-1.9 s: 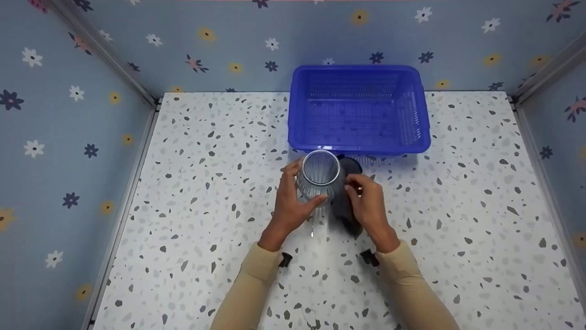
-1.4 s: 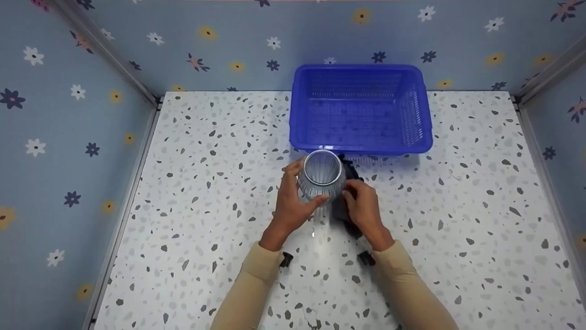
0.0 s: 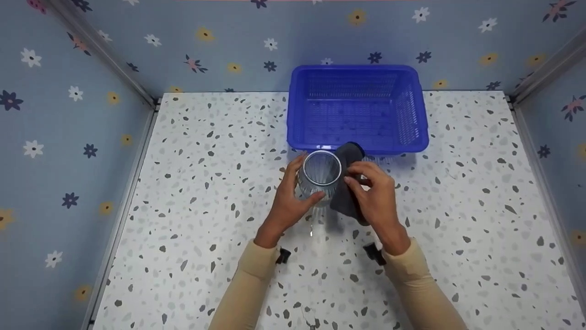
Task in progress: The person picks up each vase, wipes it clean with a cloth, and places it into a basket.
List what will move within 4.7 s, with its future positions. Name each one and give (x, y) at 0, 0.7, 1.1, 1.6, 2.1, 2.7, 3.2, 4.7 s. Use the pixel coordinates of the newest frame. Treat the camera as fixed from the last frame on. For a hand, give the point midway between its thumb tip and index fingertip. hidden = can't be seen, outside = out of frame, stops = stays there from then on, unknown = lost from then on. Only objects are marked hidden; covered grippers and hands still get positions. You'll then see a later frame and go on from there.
dark grey cloth: (346, 180) (347, 185) (344, 200) (345, 195) (346, 181) (346, 188) (342, 202) (343, 200)
right hand: (338, 170) (341, 171) (336, 184) (340, 178) (339, 168) (342, 174) (335, 186) (338, 182)

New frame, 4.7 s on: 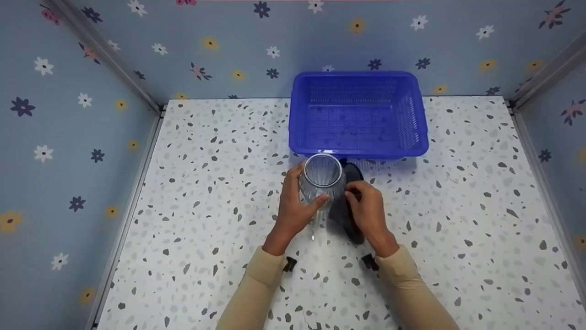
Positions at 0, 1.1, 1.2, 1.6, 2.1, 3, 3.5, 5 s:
dark grey cloth: (344, 204) (347, 182) (346, 182) (346, 197) (343, 204) (347, 184) (344, 204) (346, 189)
right hand: (339, 185) (339, 169) (339, 170) (342, 181) (337, 189) (340, 172) (341, 185) (342, 176)

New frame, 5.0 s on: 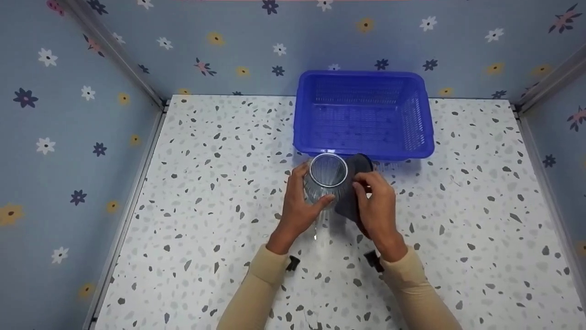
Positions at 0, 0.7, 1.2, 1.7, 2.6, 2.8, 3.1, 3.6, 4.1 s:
dark grey cloth: (351, 190) (345, 207) (350, 192) (348, 190) (348, 199) (345, 204) (344, 206) (350, 192) (348, 188)
right hand: (347, 176) (341, 189) (347, 177) (343, 175) (344, 181) (340, 186) (338, 190) (346, 176) (344, 174)

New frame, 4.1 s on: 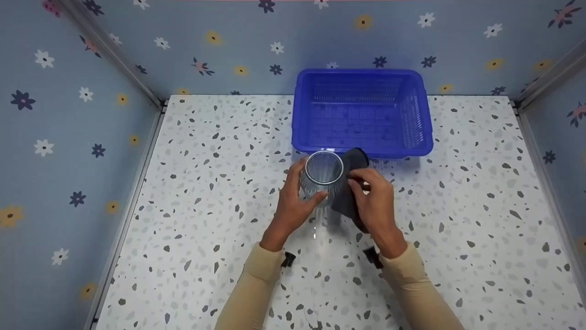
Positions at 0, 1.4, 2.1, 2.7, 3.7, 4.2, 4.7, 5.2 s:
dark grey cloth: (347, 187) (347, 181) (348, 190) (344, 205) (347, 182) (346, 201) (344, 204) (345, 179)
right hand: (342, 173) (342, 171) (344, 174) (338, 187) (341, 169) (340, 183) (339, 185) (340, 166)

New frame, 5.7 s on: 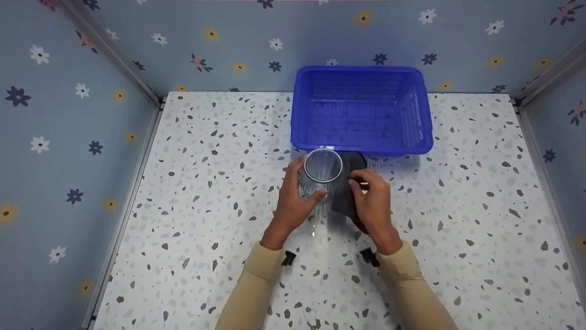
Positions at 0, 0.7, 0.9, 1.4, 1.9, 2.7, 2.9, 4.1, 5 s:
dark grey cloth: (348, 189) (342, 201) (346, 194) (346, 181) (345, 196) (345, 194) (346, 189) (340, 201) (343, 183)

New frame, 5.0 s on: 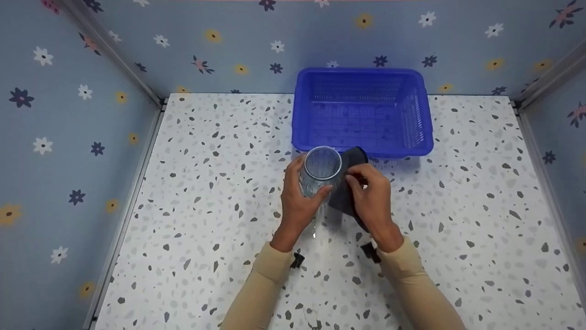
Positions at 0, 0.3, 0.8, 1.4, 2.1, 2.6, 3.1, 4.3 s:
dark grey cloth: (344, 184) (344, 182) (343, 199) (342, 203) (344, 182) (346, 192) (340, 204) (345, 183)
right hand: (340, 169) (339, 167) (339, 178) (337, 182) (338, 165) (341, 173) (335, 184) (340, 167)

